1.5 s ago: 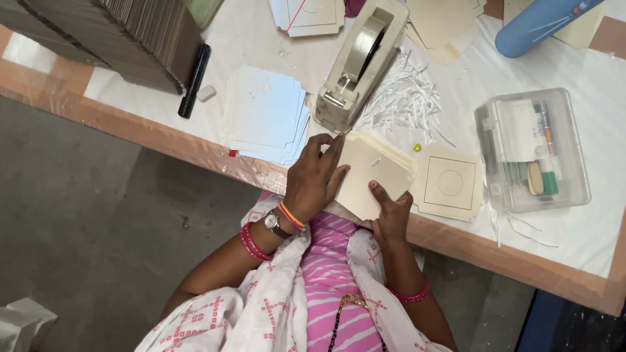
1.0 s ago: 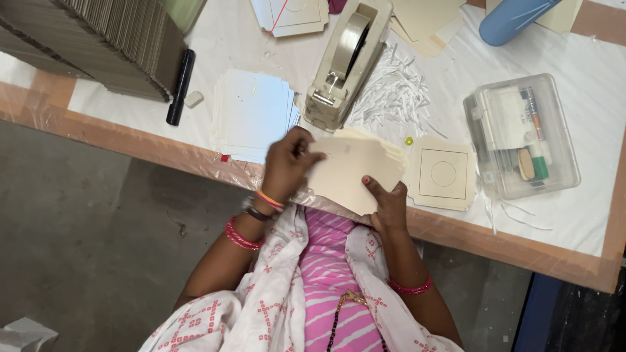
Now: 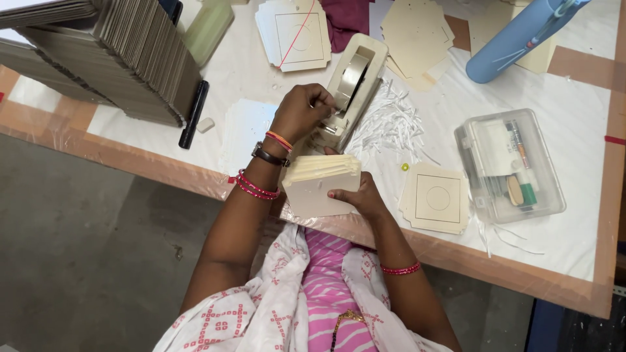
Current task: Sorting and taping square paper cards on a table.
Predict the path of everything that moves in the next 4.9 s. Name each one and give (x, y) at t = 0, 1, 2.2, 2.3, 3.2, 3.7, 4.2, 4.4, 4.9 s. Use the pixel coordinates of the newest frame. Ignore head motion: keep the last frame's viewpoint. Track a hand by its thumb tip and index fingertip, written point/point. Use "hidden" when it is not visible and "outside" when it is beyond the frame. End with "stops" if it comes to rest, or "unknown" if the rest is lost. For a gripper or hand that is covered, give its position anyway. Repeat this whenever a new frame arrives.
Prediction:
stack of cream cards: (321, 184) (334, 185) (370, 189) stops
cream square card: (321, 194) (332, 193) (364, 196) (365, 196) (362, 195) (363, 193) (363, 193) (363, 193) (347, 193)
left hand: (331, 108)/(329, 107) (324, 134)/(319, 115) (365, 178)/(353, 143) (366, 176)/(348, 142) (352, 194)/(331, 153) (352, 193)/(329, 152) (353, 194)/(333, 153) (353, 195)/(336, 155) (331, 176)/(319, 166)
right hand: (328, 193)/(326, 165) (339, 193)/(341, 184) (359, 198)/(366, 190) (361, 198)/(368, 191) stops

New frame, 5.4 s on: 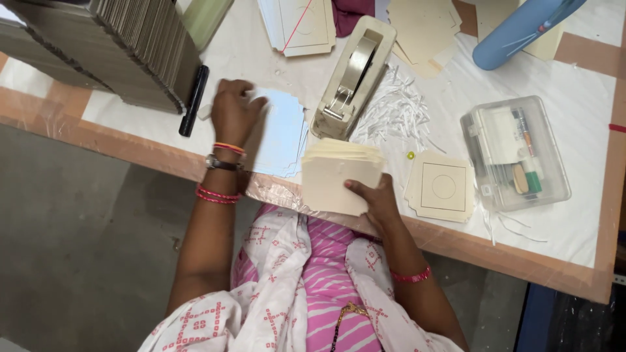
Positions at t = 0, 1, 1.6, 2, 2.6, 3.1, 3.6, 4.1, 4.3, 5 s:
stack of cream cards: (341, 176) (321, 163) (357, 176) (370, 177) (369, 177) (365, 176) (365, 176) (368, 173) (373, 168) (361, 175)
cream square card: (339, 186) (322, 172) (358, 182) (378, 181) (380, 179) (374, 183) (366, 182) (363, 180) (357, 184) (273, 130)
left hand: (265, 101)/(253, 89) (330, 116)/(320, 97) (324, 122)/(323, 95) (361, 165)/(358, 135) (367, 163)/(347, 127) (363, 173)/(330, 132) (347, 182)/(333, 144) (347, 181)/(333, 149) (342, 177)/(327, 154) (248, 113)/(241, 107)
right hand: (346, 183)/(351, 172) (325, 169)/(327, 161) (362, 183)/(368, 173) (360, 182)/(365, 174) (359, 186)/(366, 180) (360, 185)/(366, 180) (364, 185)/(372, 179) stops

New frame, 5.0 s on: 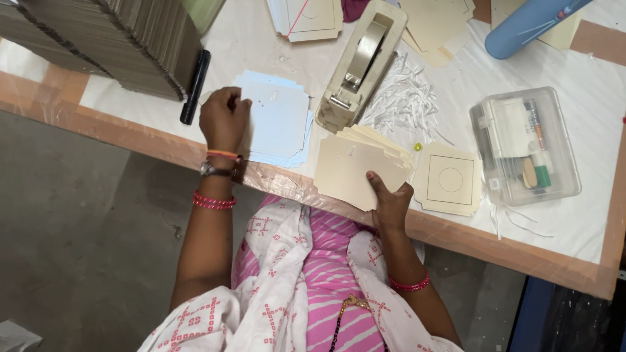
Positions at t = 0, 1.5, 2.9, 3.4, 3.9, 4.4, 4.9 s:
stack of cream cards: (363, 166) (314, 165) (375, 168) (376, 167) (380, 172) stops
cream square card: (352, 171) (314, 173) (369, 176) (368, 173) (375, 177) stops
left hand: (247, 101)/(240, 94) (324, 108)/(316, 85) (362, 152)/(350, 123) (366, 163)/(338, 130) (372, 144)/(350, 123) (321, 145)/(327, 127) (324, 159)/(327, 141)
right hand: (370, 174)/(376, 167) (326, 164)/(325, 148) (375, 179)/(384, 171) (383, 176)/(390, 169) (389, 179)/(395, 170) (394, 181)/(400, 169) (398, 180)/(403, 170)

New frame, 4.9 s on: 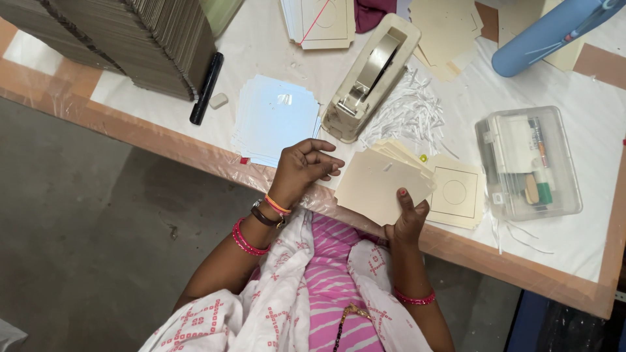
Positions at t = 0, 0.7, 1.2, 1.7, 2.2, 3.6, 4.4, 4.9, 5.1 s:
stack of cream cards: (384, 182) (379, 183) (380, 177) (381, 176) (381, 177) (382, 180) (384, 176) (377, 178) (343, 178)
cream square card: (379, 187) (373, 188) (379, 183) (379, 182) (380, 182) (375, 188) (369, 187) (282, 127) (289, 119)
cream square card: hidden hidden hidden hidden hidden hidden hidden (371, 185) (341, 187)
left hand: (330, 165)/(333, 148) (327, 167)/(329, 163) (353, 169)/(368, 163) (363, 165)/(368, 161) (365, 167)/(366, 161) (355, 155)/(345, 147) (351, 176)/(342, 160) (256, 111)/(248, 109) (270, 97)/(257, 94)
right hand: (402, 190)/(406, 180) (396, 191)/(402, 180) (388, 182)/(393, 174) (384, 180)/(385, 174) (384, 181)/(386, 173) (385, 188)/(389, 179) (392, 188)/(396, 179) (391, 183)/(393, 173) (355, 180)/(356, 167)

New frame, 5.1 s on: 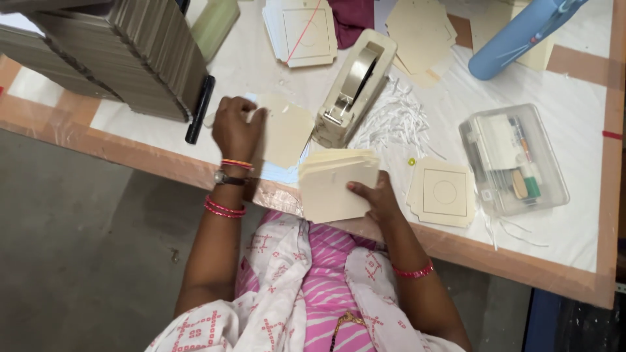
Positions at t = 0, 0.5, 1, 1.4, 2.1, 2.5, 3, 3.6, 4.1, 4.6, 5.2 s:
stack of cream cards: (337, 185) (326, 178) (323, 175) (321, 176) (322, 177) (348, 181) (380, 181) (382, 182) (379, 181) stops
cream square card: (283, 130) (273, 126) (267, 119) stops
cream square card: (336, 194) (328, 186) (325, 184) (321, 186) (322, 186) (344, 188) (374, 188) stops
left hand: (264, 110)/(251, 109) (298, 142)/(303, 81) (338, 100)/(322, 110) (337, 100)/(336, 99) (324, 120)/(314, 101) (320, 120)/(322, 101) (359, 170)/(362, 140) (374, 170)/(359, 144) (378, 179)/(347, 139) (378, 168)/(348, 126) (358, 189)/(343, 149)
right hand: (349, 185)/(350, 173) (335, 179)/(332, 151) (333, 176)/(332, 146) (331, 178)/(331, 142) (330, 177)/(332, 142) (357, 182)/(360, 173) (379, 186)/(383, 177) (375, 189)/(386, 179) (381, 188)/(388, 179) stops

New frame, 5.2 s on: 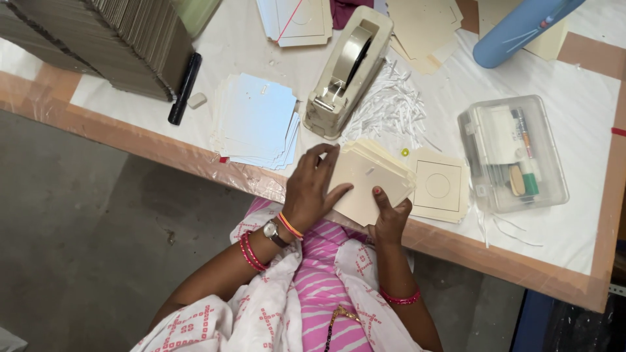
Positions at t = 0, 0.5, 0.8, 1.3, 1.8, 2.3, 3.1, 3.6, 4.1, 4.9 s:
stack of cream cards: (370, 181) (372, 178) (367, 182) (308, 175) (311, 172) (312, 172) (355, 174) (369, 168) (366, 168) (362, 169)
cream square card: (364, 188) (354, 188) (298, 149) (253, 113) stops
left hand: (350, 186)/(335, 144) (331, 166)/(325, 163) (264, 129)/(262, 129) (304, 86)/(298, 83) (335, 89)/(330, 91) (326, 108)/(318, 86) (316, 115)/(320, 85) (352, 157)/(348, 123) (360, 154)/(342, 118) (349, 142)/(322, 113)
right hand: (377, 189)/(384, 178) (373, 188)/(381, 179) (372, 187)/(383, 177) (315, 178)/(316, 136) (317, 174)/(323, 135) (316, 172)/(320, 135) (364, 175)/(371, 167) (364, 173)/(373, 162) (361, 174)/(371, 164) (368, 174)/(376, 164)

